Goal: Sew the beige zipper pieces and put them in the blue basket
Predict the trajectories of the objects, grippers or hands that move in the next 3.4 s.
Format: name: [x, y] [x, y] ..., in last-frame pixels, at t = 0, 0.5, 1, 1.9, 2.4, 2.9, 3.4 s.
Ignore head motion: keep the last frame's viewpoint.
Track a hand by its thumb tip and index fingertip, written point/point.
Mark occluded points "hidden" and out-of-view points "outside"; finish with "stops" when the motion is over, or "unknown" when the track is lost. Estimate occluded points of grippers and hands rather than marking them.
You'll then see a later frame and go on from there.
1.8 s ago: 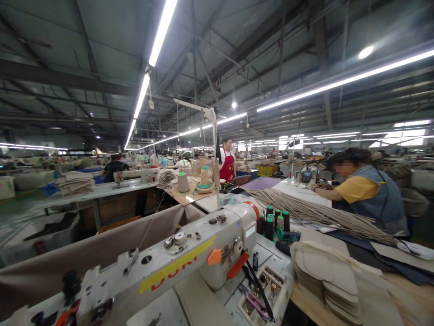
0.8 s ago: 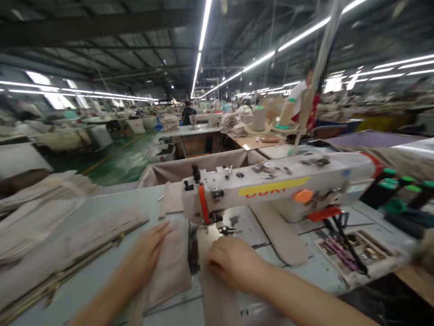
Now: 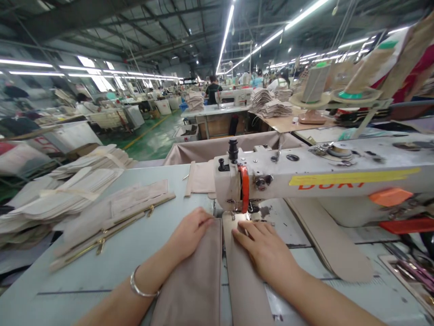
beige zipper panel: [193, 276] [205, 278] [219, 276] [221, 272] [218, 271] [215, 252] [214, 232]
rounded beige fabric strip: [245, 276] [249, 278] [259, 288] [258, 285] [255, 284] [253, 275] [246, 255]
left hand: [212, 219]/[216, 222] [223, 225]/[226, 225] [230, 219]/[230, 223] unknown
right hand: [248, 244]/[234, 232] [248, 243]/[234, 232] [249, 241]/[236, 222] [248, 241]/[235, 224] stops

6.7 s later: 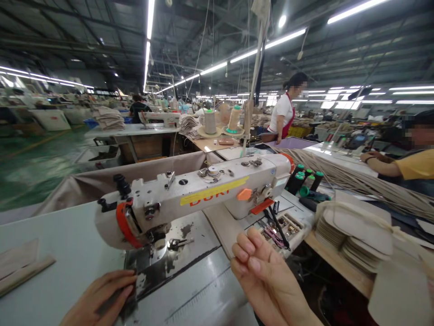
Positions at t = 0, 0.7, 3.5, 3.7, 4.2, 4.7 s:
beige zipper panel: [19, 267] [19, 267] outside outside outside [71, 320]
rounded beige fabric strip: [227, 231] [225, 232] [159, 311] [161, 311] [170, 321] [171, 318]
left hand: [128, 285]/[135, 278] [133, 286]/[138, 278] outside [80, 288]/[86, 265] [144, 266]/[147, 265] [145, 255]/[148, 257]
right hand: [257, 264]/[260, 249] [231, 242]/[235, 223] [168, 276]/[151, 278] [167, 274]/[146, 274] [165, 276]/[151, 263] [166, 273]/[151, 258]

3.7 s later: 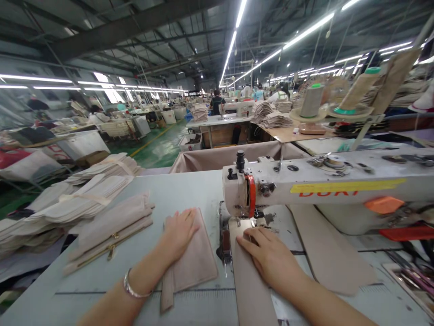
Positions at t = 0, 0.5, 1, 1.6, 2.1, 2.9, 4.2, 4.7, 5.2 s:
beige zipper panel: [190, 255] [229, 269] [229, 263] [232, 261] [232, 266] [224, 236] [216, 205] [215, 200] [214, 199]
rounded beige fabric strip: [251, 276] [261, 291] [260, 288] [260, 287] [260, 286] [253, 266] [237, 222] [234, 218] hidden
left hand: [196, 225]/[197, 212] [235, 231]/[237, 232] [234, 223]/[236, 226] [236, 235]/[242, 235] [235, 235]/[243, 233] [241, 286]/[248, 287] [231, 228]/[240, 228] [229, 222]/[238, 224] [228, 224]/[238, 225]
right hand: [254, 248]/[237, 238] [253, 249]/[241, 232] [253, 247]/[241, 228] [253, 248]/[241, 235] [254, 249]/[243, 238] [256, 249]/[242, 236] [254, 247]/[242, 231] [253, 245]/[242, 227] [252, 248]/[242, 232]

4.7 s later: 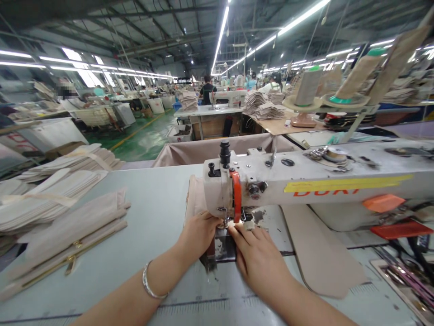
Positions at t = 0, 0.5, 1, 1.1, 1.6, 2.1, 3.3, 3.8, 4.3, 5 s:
beige zipper panel: [198, 199] [198, 198] [192, 169] [194, 158] hidden hidden hidden hidden hidden hidden
rounded beige fabric strip: [319, 249] [319, 249] [309, 242] [310, 242] [310, 239] [311, 240] [308, 256] [263, 275] [232, 283] [230, 281]
left hand: [215, 222]/[225, 223] [214, 224]/[225, 224] [215, 203]/[220, 203] [213, 212]/[217, 209] [211, 235]/[218, 228] [211, 236]/[218, 228] [305, 256]/[300, 248] [253, 306]/outside [221, 247]/[228, 233] [223, 244]/[231, 231]
right hand: [240, 247]/[229, 228] [239, 251]/[228, 233] [302, 245]/[317, 220] [303, 243]/[316, 220] [309, 242]/[321, 224] [316, 238]/[326, 219] [329, 234]/[323, 245] [272, 277]/[262, 252] [244, 257]/[232, 241] [248, 255]/[233, 238]

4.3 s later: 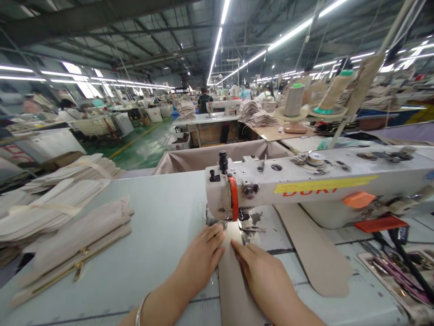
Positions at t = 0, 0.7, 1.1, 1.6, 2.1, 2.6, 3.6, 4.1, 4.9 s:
beige zipper panel: [78, 243] [78, 243] [68, 240] [65, 230] [177, 286] [203, 286] [212, 278] [213, 276] [206, 245]
rounded beige fabric strip: [234, 281] [232, 279] [230, 265] [233, 269] [235, 278] [245, 290] [246, 289] [247, 292] [237, 269]
left hand: [222, 248]/[228, 235] [224, 245]/[231, 233] [118, 231]/[129, 224] [74, 226]/[83, 216] [180, 237]/[183, 229] [216, 236]/[219, 238] [222, 246]/[230, 237] [223, 268]/[234, 254] [227, 292]/[235, 286]
right hand: [244, 257]/[233, 243] [248, 255]/[233, 240] [246, 255]/[233, 242] [244, 254]/[232, 242] [244, 249]/[228, 237] [243, 249]/[229, 234] [243, 250]/[229, 237] [243, 253]/[230, 240] [244, 250]/[230, 236]

